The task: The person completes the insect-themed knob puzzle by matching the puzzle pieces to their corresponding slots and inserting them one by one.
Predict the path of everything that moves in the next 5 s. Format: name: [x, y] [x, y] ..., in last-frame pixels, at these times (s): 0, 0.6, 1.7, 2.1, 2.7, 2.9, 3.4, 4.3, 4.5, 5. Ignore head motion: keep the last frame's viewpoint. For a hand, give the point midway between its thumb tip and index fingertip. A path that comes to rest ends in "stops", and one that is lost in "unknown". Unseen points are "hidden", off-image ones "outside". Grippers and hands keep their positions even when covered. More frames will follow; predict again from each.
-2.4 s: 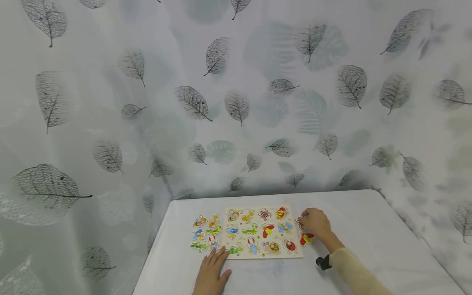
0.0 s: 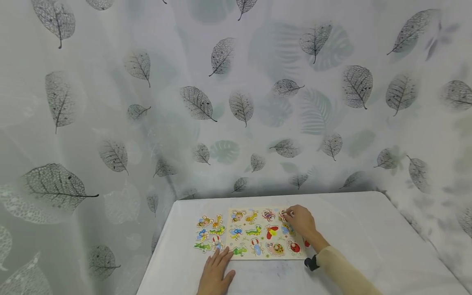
brown spider puzzle piece: [285, 216] [269, 216] stops
right hand: [288, 217] [273, 216] [269, 215] [270, 216] [271, 216] [275, 214] [293, 217] [312, 241] stops

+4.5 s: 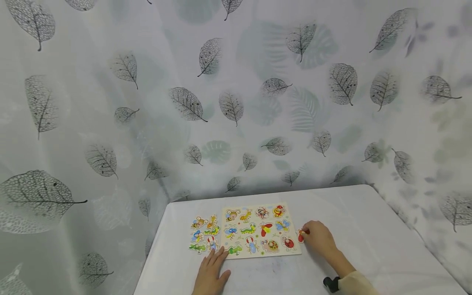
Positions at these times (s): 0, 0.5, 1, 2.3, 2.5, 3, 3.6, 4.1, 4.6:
red and yellow firefly puzzle piece: [302, 235] [302, 235] [301, 234] [267, 227] [264, 229] stops
right hand: [306, 234] [306, 236] [306, 232] [268, 226] stops

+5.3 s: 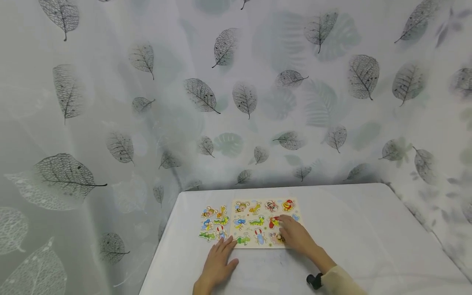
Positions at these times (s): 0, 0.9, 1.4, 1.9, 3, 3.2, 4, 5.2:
green grasshopper puzzle piece: [207, 236] [207, 236] [207, 236] [207, 235] [208, 236] [208, 235] [232, 233] [242, 239]
left hand: [239, 251] [238, 249] [231, 240] [207, 234] [209, 235] [209, 234] [235, 234] [242, 239]
right hand: [281, 223] [301, 237] [301, 236] unknown

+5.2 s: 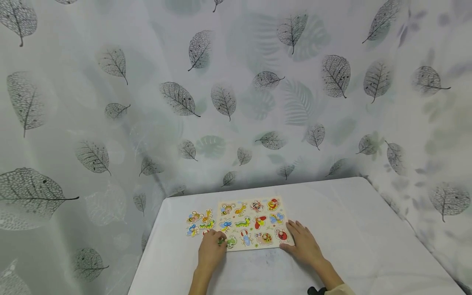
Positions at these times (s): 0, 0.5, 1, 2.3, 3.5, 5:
left hand: [228, 242] [228, 243] [229, 242] [229, 243] [230, 242] [212, 236]

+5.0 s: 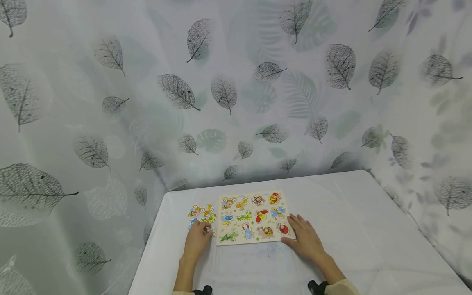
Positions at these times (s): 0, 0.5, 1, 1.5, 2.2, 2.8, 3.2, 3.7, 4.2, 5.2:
blue beetle puzzle piece with red pincers: [208, 229] [209, 231] [209, 232] [222, 227] [240, 229] [246, 233] stops
left hand: [213, 231] [212, 232] [211, 231] [225, 225] [242, 228] [248, 232] [250, 232] [250, 232] [250, 232] [198, 222]

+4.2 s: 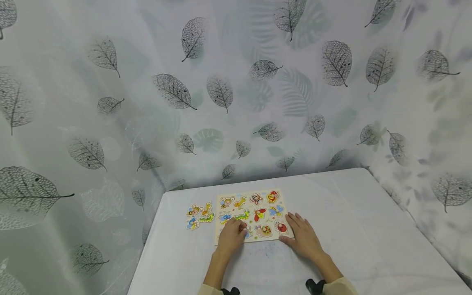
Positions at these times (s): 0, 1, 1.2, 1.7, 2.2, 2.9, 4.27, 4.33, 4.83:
blue fly puzzle piece: [192, 222] [192, 219] [192, 220] [192, 221] [193, 221] [206, 216] [226, 217] stops
left hand: [248, 231] [196, 222] [196, 222] [195, 223] [195, 223] [208, 218] [227, 218] stops

